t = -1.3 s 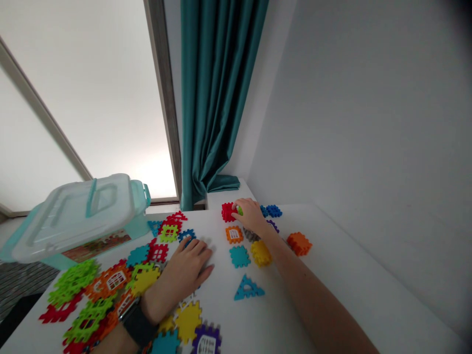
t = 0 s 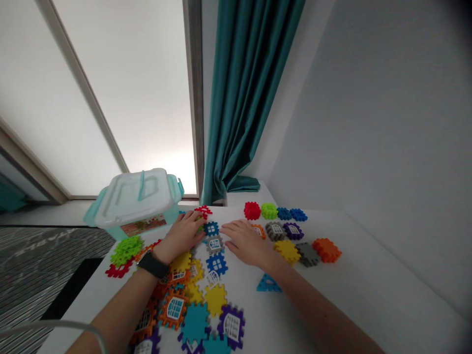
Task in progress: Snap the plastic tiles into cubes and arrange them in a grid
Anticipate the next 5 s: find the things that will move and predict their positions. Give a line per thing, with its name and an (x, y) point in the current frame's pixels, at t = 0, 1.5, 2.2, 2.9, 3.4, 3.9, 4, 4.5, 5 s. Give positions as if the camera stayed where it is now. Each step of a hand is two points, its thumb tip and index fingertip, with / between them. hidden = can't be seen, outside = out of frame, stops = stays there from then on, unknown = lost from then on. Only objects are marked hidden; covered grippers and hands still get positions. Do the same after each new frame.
blue square window tile: (212, 228) (220, 228) (224, 228) (223, 229) (230, 231) (227, 228) (224, 225) stops
left hand: (202, 232)/(207, 225) (212, 237)/(217, 221) (219, 239)/(219, 219) (218, 239)/(219, 224) (221, 239)/(224, 218) (222, 238)/(223, 221) (221, 235)/(220, 218) stops
right hand: (226, 242)/(218, 235) (228, 240)/(224, 219) (228, 238)/(228, 222) (232, 231)/(226, 231) (233, 224)/(231, 220) (231, 227)/(231, 213) (231, 233)/(229, 213) (230, 234)/(228, 223) (232, 234)/(226, 221)

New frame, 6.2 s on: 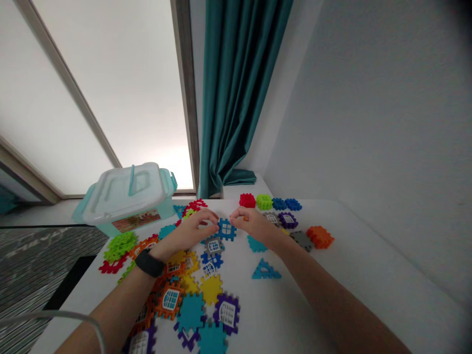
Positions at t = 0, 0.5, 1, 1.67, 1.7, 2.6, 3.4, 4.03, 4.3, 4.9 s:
blue square window tile: (226, 229) (222, 220) (222, 219) (230, 224) (231, 224) (287, 215) (279, 202) stops
left hand: (220, 227)/(218, 231) (216, 225)/(217, 223) (216, 228)/(214, 212) (227, 236)/(224, 218) (228, 236)/(225, 219) (239, 233)/(242, 227) stops
right hand: (228, 220)/(230, 225) (229, 226)/(224, 227) (224, 229)/(222, 208) (236, 234)/(230, 224) (238, 234)/(232, 225) (287, 219)/(285, 212) (284, 207)/(281, 201) stops

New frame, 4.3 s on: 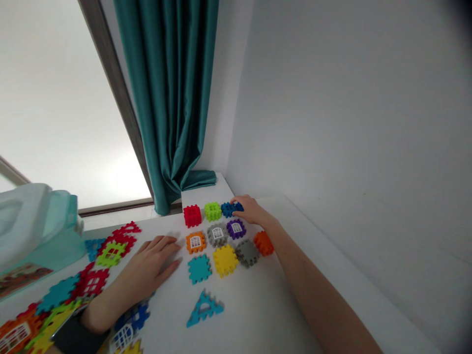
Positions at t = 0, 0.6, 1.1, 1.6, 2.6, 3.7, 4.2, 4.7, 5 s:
yellow square tile: (59, 338) (59, 338) (59, 338) (59, 338) (59, 338) (59, 338) (61, 352) outside (108, 323)
orange tile with white window: outside outside outside outside outside outside outside outside (58, 346)
left hand: (176, 261)/(181, 251) (176, 261)/(182, 251) (175, 263)/(183, 251) (173, 263)/(180, 254) (82, 341)/(98, 322) outside/(48, 346) outside outside outside/(58, 339)
right hand: (233, 214)/(230, 207) (232, 213)/(228, 205) (227, 219)/(222, 210) (205, 245)/(199, 234) (136, 325)/(130, 311) outside/(78, 341) outside/(80, 348) outside/(87, 336) (125, 329)/(113, 312)

